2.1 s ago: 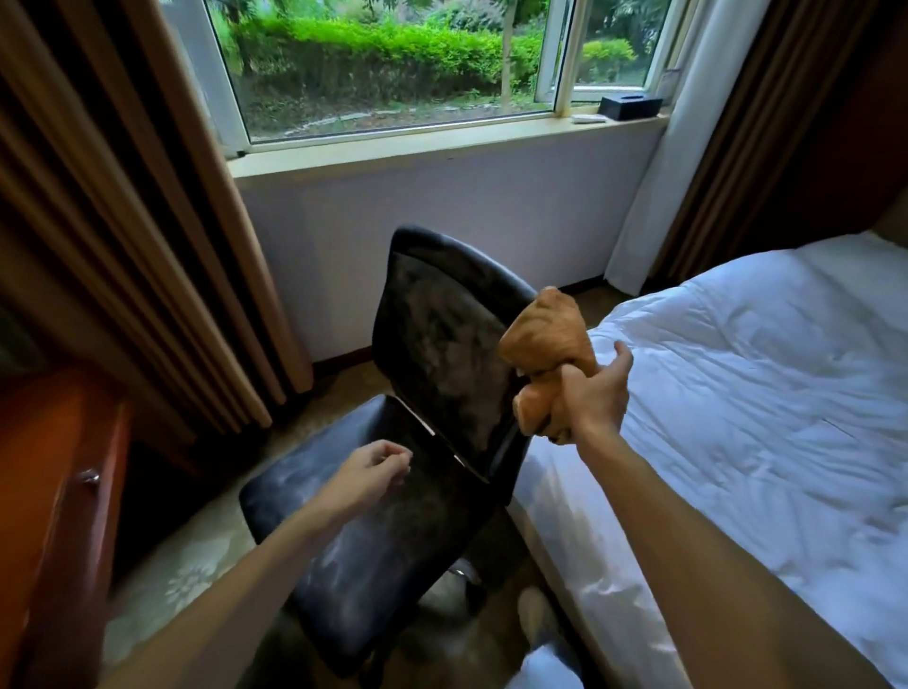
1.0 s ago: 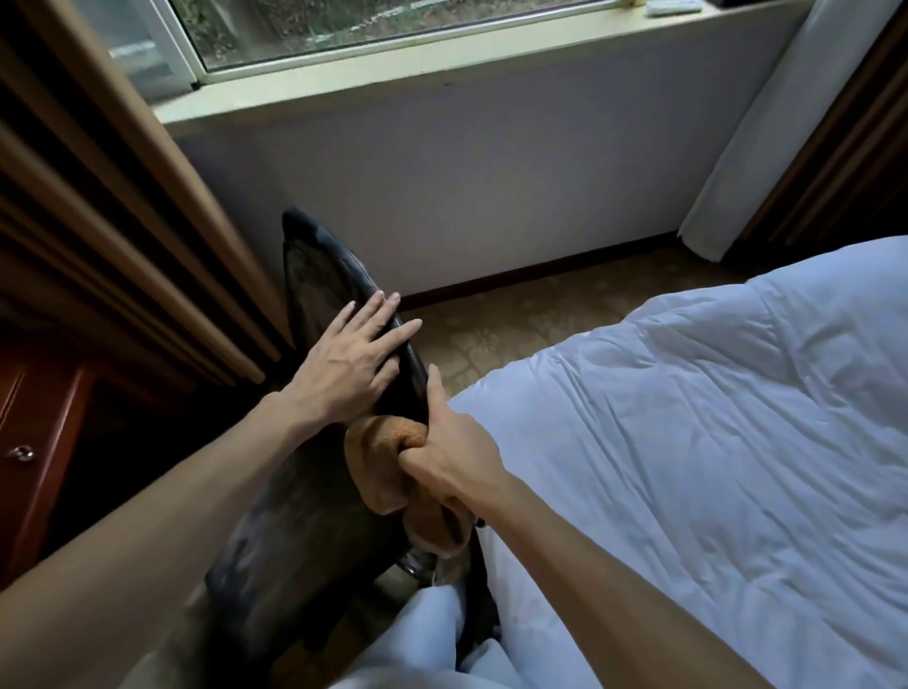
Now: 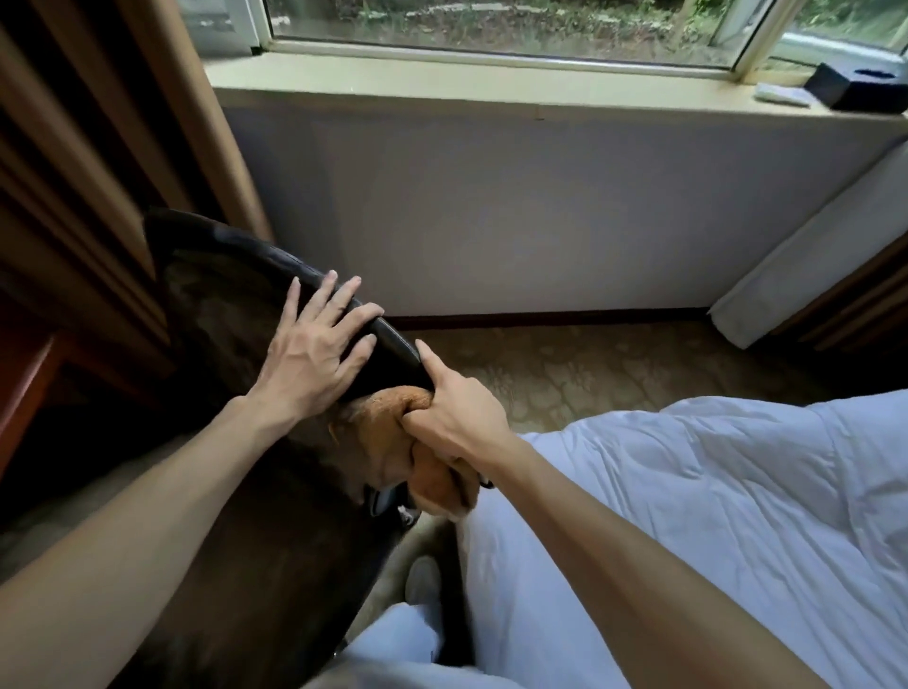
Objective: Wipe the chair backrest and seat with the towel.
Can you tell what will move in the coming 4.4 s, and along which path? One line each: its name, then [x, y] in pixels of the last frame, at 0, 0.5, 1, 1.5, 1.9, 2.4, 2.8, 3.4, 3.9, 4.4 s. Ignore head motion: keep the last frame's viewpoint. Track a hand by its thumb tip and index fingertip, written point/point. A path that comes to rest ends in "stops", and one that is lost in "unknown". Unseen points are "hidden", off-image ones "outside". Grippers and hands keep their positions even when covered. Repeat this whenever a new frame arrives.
orange towel: [400, 452] [359, 364] [328, 295] [338, 214] [339, 215] [368, 226] [350, 277] [334, 296] [370, 267] [440, 331]
black swivel office chair: [284, 440] [241, 377] [224, 345] [256, 284] [293, 256] [334, 275] [367, 310] [381, 376] [395, 366] [398, 361]
left hand: [368, 336]/[374, 307] [308, 280]/[301, 256] [241, 231]/[218, 225] [257, 215]/[229, 223] [290, 220]/[281, 239] [303, 254]/[281, 277] [347, 268]/[308, 324] [380, 291]/[351, 328] [464, 372]/[401, 364] [481, 350]/[394, 372]
right hand: [420, 410]/[421, 329] [361, 326]/[350, 264] [313, 271]/[269, 232] [337, 189]/[289, 207] [328, 208]/[317, 218] [365, 213]/[354, 227] [351, 270]/[338, 274] [336, 275]/[305, 273] [379, 275]/[355, 231] [435, 329]/[431, 307]

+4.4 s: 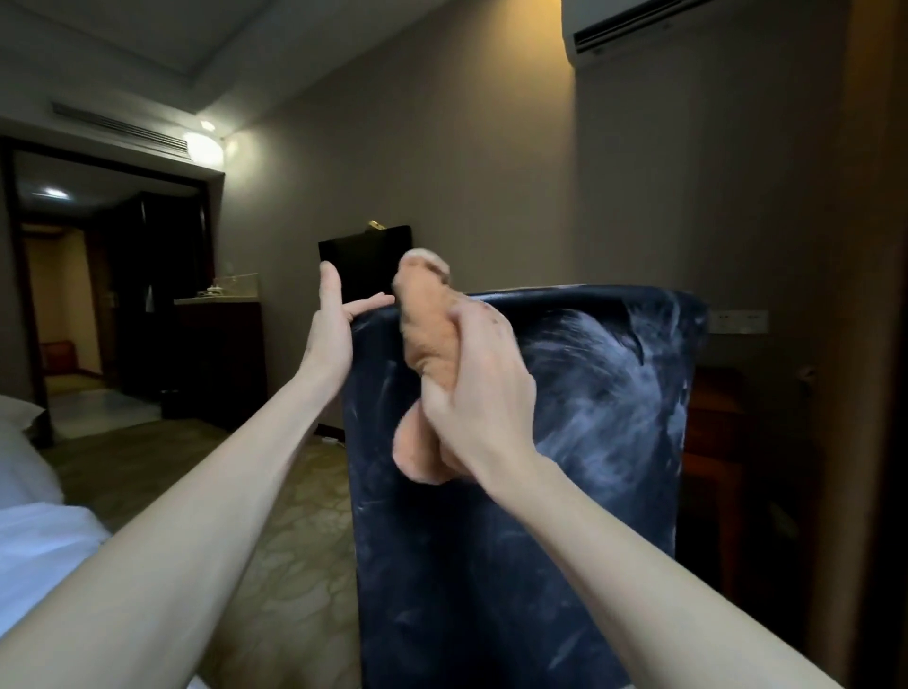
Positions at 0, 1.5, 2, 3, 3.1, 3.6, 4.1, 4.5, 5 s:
orange towel: [427, 362] [528, 312] [500, 437] [496, 569] [468, 540] [446, 444] [472, 597] [455, 414] [475, 617]
black swivel office chair: [511, 519] [546, 508] [560, 510] [548, 502] [551, 499] [529, 497] [520, 484] [527, 482] [513, 473]
left hand: [328, 255]/[400, 306] [349, 263]/[434, 297] [299, 298]/[388, 324] [351, 361]/[398, 372] [361, 366]/[395, 373] [300, 360]/[390, 372] [340, 385]/[379, 386] [327, 432]/[381, 429] [310, 446]/[373, 441]
right hand: [439, 371]/[442, 315] [504, 337]/[470, 308] [428, 463]/[418, 462] [413, 591]/[401, 587] [419, 552]/[400, 529] [396, 460]/[400, 440] [390, 613]/[381, 609] [415, 411]/[402, 397] [397, 647]/[381, 639]

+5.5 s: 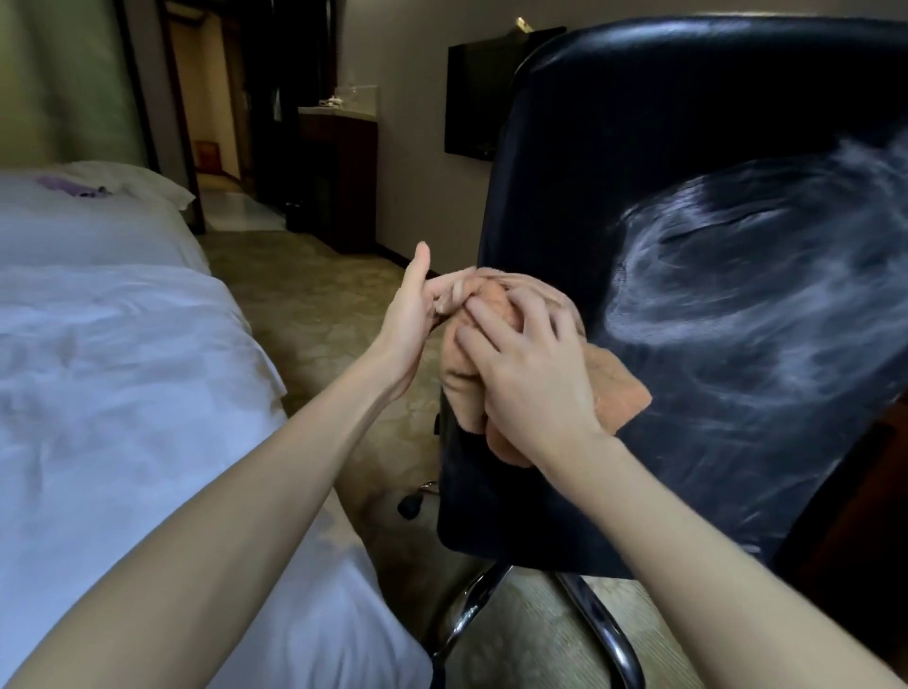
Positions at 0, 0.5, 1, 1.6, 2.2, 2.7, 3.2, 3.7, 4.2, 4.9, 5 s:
orange towel: [536, 362] [539, 490] [492, 427] [475, 487] [506, 554] [472, 523] [497, 582] [531, 586] [523, 360] [845, 41] [840, 63]
black swivel office chair: [667, 327] [636, 337] [590, 352] [596, 367] [577, 380] [563, 405] [571, 407] [607, 398] [679, 322] [705, 363] [704, 371]
left hand: [427, 250]/[489, 280] [457, 354]/[454, 396] [418, 368]/[451, 399] [447, 402]/[453, 380] [448, 406]/[449, 380] [449, 412]/[447, 379] [448, 416]/[445, 385] [447, 418]/[450, 390] [442, 424]/[455, 421] outside outside/[670, 49]
right hand: [479, 353]/[473, 329] [473, 514]/[472, 485] [449, 422]/[443, 406] [465, 485]/[450, 459] [458, 572]/[453, 569] [432, 525]/[426, 514] [472, 602]/[467, 582] [504, 587]/[495, 576] [552, 370]/[512, 344] [907, 27]/outside [902, 32]/outside

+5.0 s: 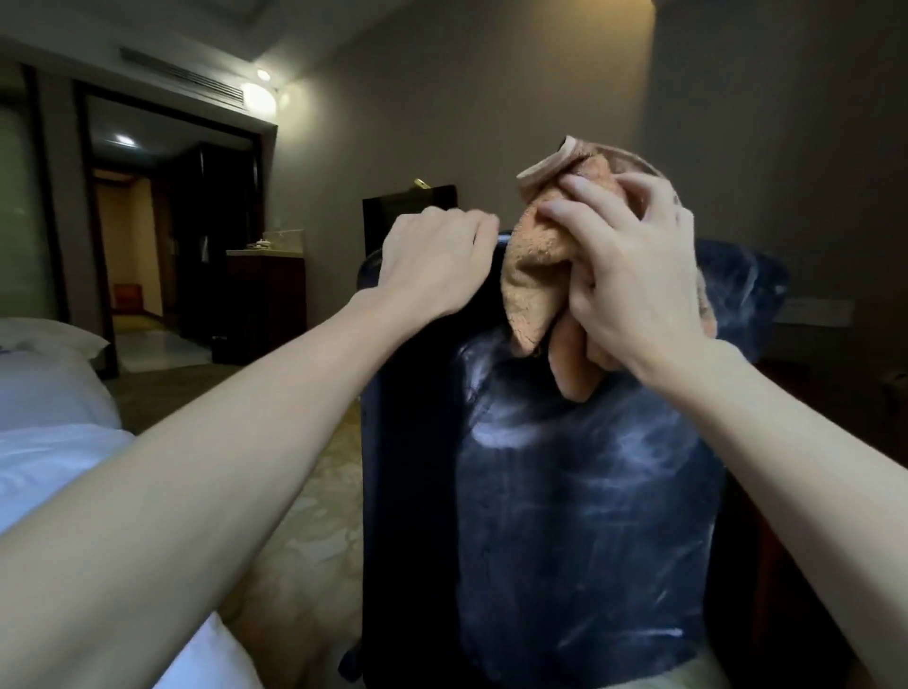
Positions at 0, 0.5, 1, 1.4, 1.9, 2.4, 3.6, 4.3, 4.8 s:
orange towel: [565, 263] [511, 343] [549, 323] [676, 293] [608, 296] [610, 302] [694, 489] [672, 578] [681, 354]
black swivel office chair: [553, 469] [583, 462] [555, 457] [512, 439] [499, 449] [512, 457] [537, 467] [509, 472] [507, 470]
left hand: [483, 217]/[478, 246] [483, 154]/[519, 228] [452, 168]/[494, 228] [391, 187]/[427, 229] [362, 166]/[409, 220] [544, 242]/[565, 234] [624, 293]/[661, 245] [575, 292]/[611, 235] [558, 305]/[588, 239]
right hand: [588, 248]/[555, 207] [499, 346]/[499, 287] [529, 292]/[516, 285] [659, 274]/[641, 234] [591, 262]/[587, 239] [582, 269]/[567, 213] [720, 498]/[709, 415] [647, 575]/[611, 512] [705, 342]/[689, 294]

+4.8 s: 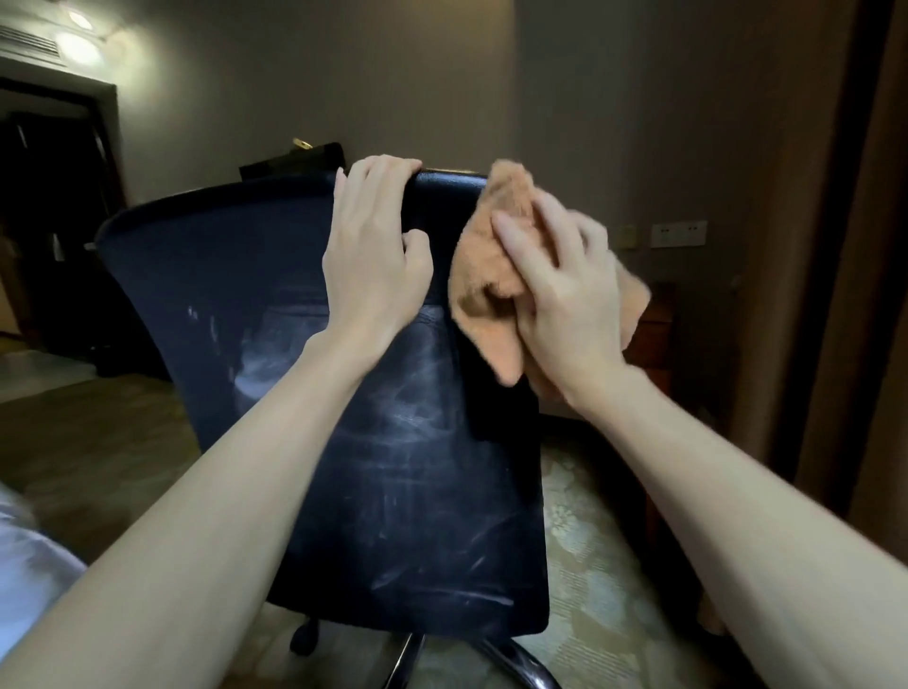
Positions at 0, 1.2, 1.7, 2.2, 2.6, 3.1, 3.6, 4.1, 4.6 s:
orange towel: [518, 277] [559, 584] [527, 442] [578, 624] [555, 564] [572, 555] [586, 589] [491, 616] [536, 593]
black swivel office chair: [376, 419] [384, 406] [374, 385] [384, 374] [379, 370] [381, 374] [378, 371] [389, 375] [398, 385]
left hand: [394, 244]/[413, 171] [477, 254]/[466, 162] [516, 313]/[539, 253] [562, 411]/[558, 388] [549, 433]/[554, 393] [555, 434]/[558, 393] [543, 427]/[551, 397] [548, 430]/[557, 400] [326, 549]/[314, 581]
right hand: [536, 262]/[516, 217] [541, 582]/[520, 558] [556, 445]/[539, 395] [602, 618]/[594, 568] [543, 573]/[578, 538] [569, 574]/[611, 513] [597, 608]/[637, 563] [491, 612]/[517, 561] [545, 577]/[572, 539]

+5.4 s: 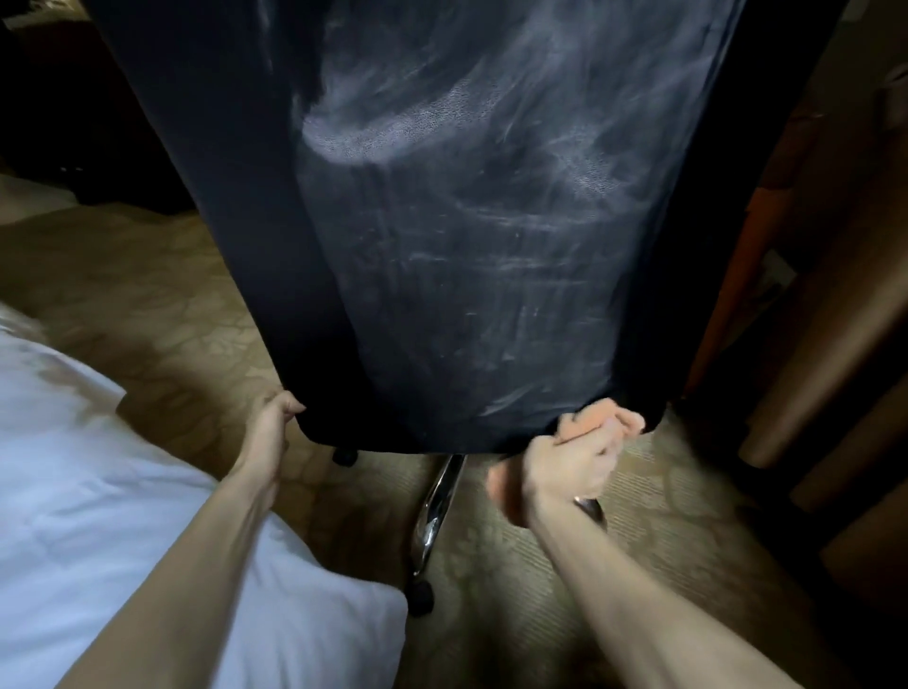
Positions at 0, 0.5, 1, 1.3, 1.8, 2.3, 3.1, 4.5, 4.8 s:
orange towel: [560, 452] [404, 506] [599, 438] [447, 462] [579, 464] [571, 413] [635, 387] [669, 381] [670, 362]
left hand: [303, 404]/[314, 389] [312, 397]/[331, 401] [328, 387]/[329, 393] [325, 384]/[320, 366] [320, 380]/[315, 358] [326, 383]/[320, 363] [323, 380]/[323, 369] stops
right hand: [558, 438]/[596, 418] [417, 468]/[424, 430] [632, 401]/[648, 388] [433, 443]/[483, 423] [586, 431]/[615, 413] [562, 399]/[581, 387] [676, 367]/[705, 347] [681, 345]/[733, 328] [662, 324]/[710, 306]

